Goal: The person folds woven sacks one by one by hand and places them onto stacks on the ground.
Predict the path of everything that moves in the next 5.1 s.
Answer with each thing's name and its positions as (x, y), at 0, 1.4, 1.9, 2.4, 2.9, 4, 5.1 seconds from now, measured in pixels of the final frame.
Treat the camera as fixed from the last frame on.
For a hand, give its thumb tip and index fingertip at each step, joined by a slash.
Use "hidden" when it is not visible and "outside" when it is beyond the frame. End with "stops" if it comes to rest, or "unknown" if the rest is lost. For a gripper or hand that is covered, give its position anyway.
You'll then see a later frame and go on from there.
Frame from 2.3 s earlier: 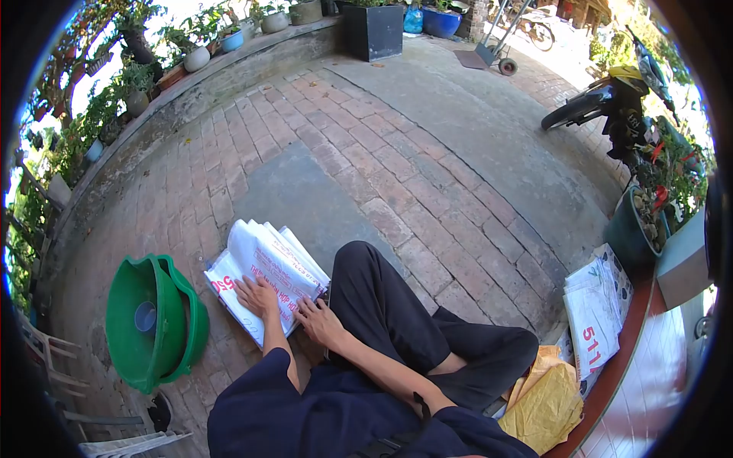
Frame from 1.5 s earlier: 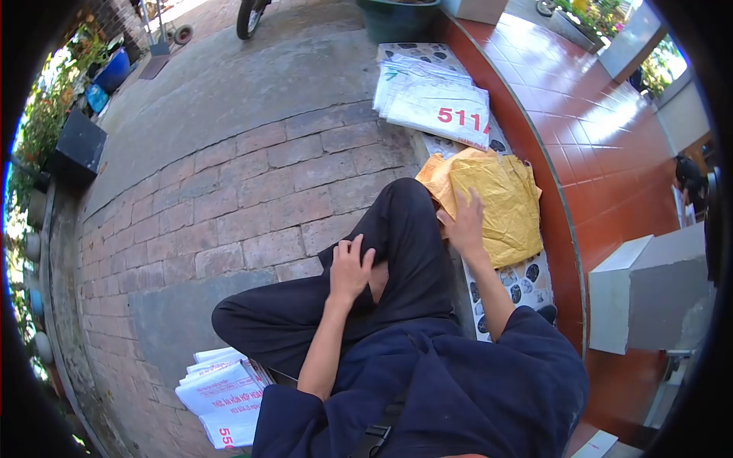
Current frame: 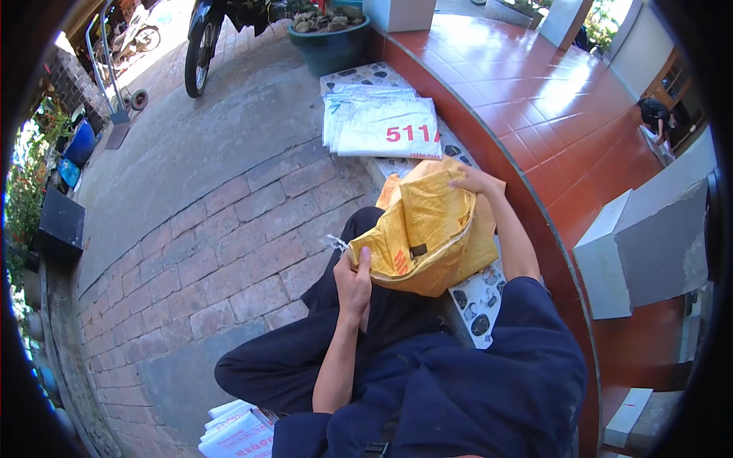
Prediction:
yellow woven sack: (426, 235) (87, 187) (217, 212) (234, 236) (230, 253) (255, 244) (238, 311)
left hand: (366, 249)/(369, 250) (124, 146)/(55, 101) (187, 253)/(184, 253) (233, 295)/(221, 283) (243, 334)/(244, 324) (271, 356)/(269, 347) (203, 423)/(188, 419)
right hand: (448, 185)/(459, 167) (93, 112)/(97, 93) (340, 209)/(329, 204) (357, 249)/(353, 244) (296, 221)/(295, 194) (351, 189)/(340, 173) (390, 221)/(380, 221)

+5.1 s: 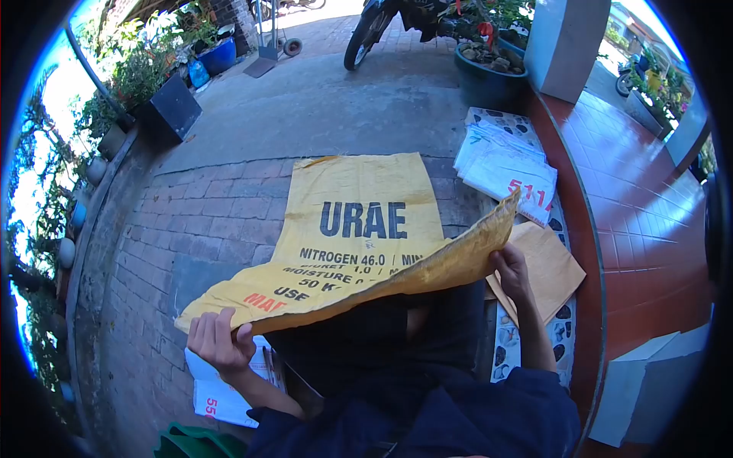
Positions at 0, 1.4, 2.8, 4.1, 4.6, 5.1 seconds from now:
yellow woven sack: (361, 246) (360, 209) (351, 209) (373, 230) (384, 235) (380, 235)
left hand: (248, 321)/(229, 313) (299, 251)/(282, 251) (270, 260)/(269, 261) (408, 297)/(414, 273) (370, 300)/(376, 281) (353, 274)/(345, 255)
right hand: (491, 252)/(483, 248) (433, 221)/(439, 215) (430, 221)/(435, 222) (426, 300)/(415, 265) (432, 268)/(433, 259) (446, 243)/(446, 246)

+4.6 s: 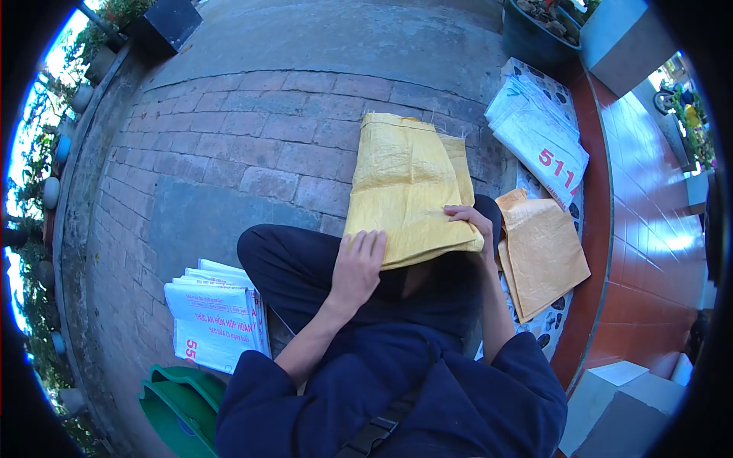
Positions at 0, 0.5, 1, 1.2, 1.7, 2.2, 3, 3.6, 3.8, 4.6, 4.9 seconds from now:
yellow woven sack: (410, 189) (403, 188) (389, 171) (385, 174) (362, 174) (126, 319) (179, 348) (229, 326) stops
left hand: (373, 256)/(384, 234) (358, 222)/(351, 200) (347, 203)/(349, 207) (347, 201)/(337, 203) (342, 188)/(345, 184) (171, 315)/(166, 306) (226, 332)/(219, 331) (218, 293)/(195, 299) (215, 277)/(204, 279) (447, 279)/(453, 259) (474, 262)/(481, 248)
right hand: (450, 231)/(453, 220) (469, 204)/(468, 206) (426, 149)/(447, 133) (419, 152)/(441, 136) (410, 167)/(418, 160) (202, 264)/(202, 232) (235, 302)/(220, 286) (294, 338)/(275, 327) (448, 269)/(451, 250) (544, 277)/(546, 279) (592, 273)/(594, 269)

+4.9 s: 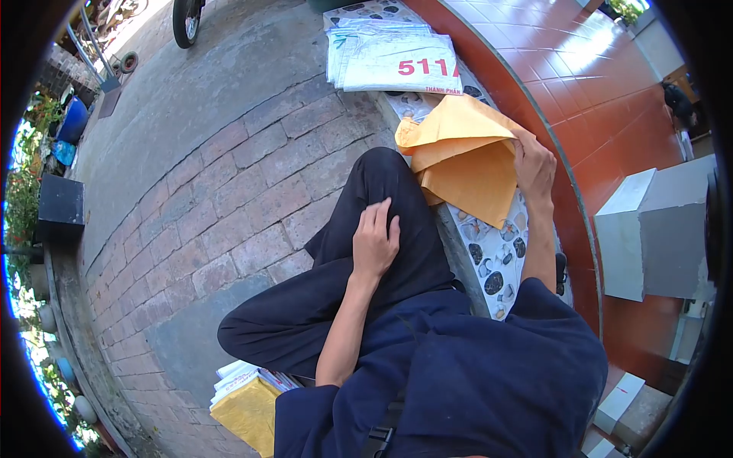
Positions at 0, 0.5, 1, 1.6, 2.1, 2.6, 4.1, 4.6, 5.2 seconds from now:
orange woven sack: (464, 155) (490, 158) (322, 46) (62, 73) (96, 126) (200, 177) (199, 241) (212, 310) (226, 234)
left hand: (394, 219)/(390, 202) (440, 156)/(436, 151) (106, 45)/(108, 41) unknown
right hand: (518, 137)/(518, 131) (454, 197)/(474, 188) outside unknown

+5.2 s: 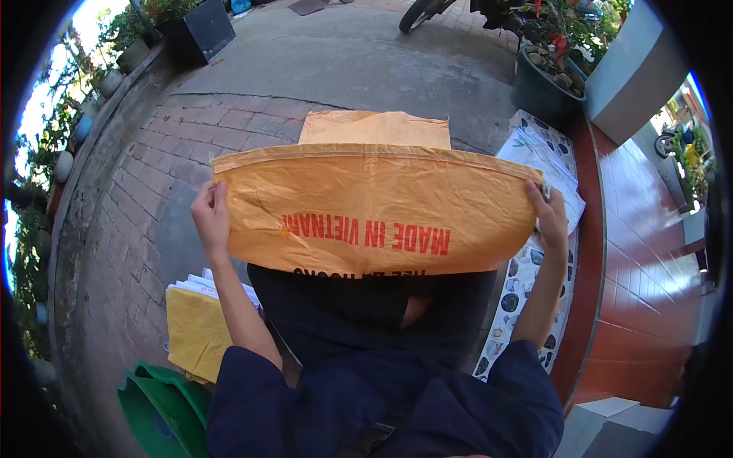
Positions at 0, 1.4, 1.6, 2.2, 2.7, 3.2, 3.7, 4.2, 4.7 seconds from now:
orange woven sack: (372, 200) (371, 185) (372, 184) (381, 170) (378, 165) (374, 170) (372, 164) (370, 165) (365, 170)
left hand: (223, 180)/(225, 181) (289, 206)/(280, 208) (291, 220)/(287, 218) (294, 192)/(281, 192) (276, 176)/(274, 172) (268, 192)/(268, 201) (279, 204)/(278, 204) (276, 199)/(275, 202) (268, 206)/(272, 209)
right hand: (524, 182)/(516, 186) (452, 196)/(457, 198) (451, 202)/(456, 205) (462, 199)/(466, 204) (461, 187)/(471, 192) (452, 209)/(460, 216) (455, 206)/(462, 209) (442, 215)/(450, 220) (444, 208)/(447, 214)

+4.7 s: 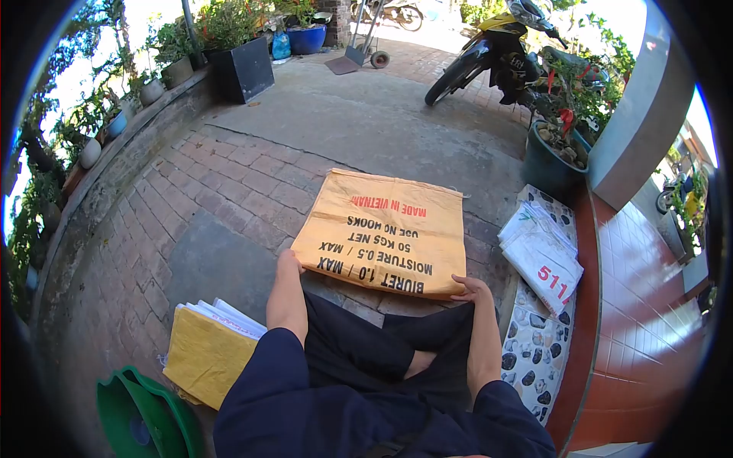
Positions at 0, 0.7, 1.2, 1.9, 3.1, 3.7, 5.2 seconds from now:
orange woven sack: (385, 234) (375, 235) (369, 241) (363, 246) (401, 268) (412, 264) (398, 279)
left hand: (289, 254)/(292, 257) (276, 250)/(279, 259) (290, 252)/(283, 264) (272, 243)/(268, 244) (350, 265)/(346, 264) (415, 315)/(431, 305) (338, 302)/(338, 293)
right hand: (453, 274)/(455, 280) (448, 289)/(461, 281) (425, 293)/(437, 295) (431, 286)/(425, 284) (450, 297)/(459, 285) (447, 309)/(447, 290) (420, 340)/(418, 333)

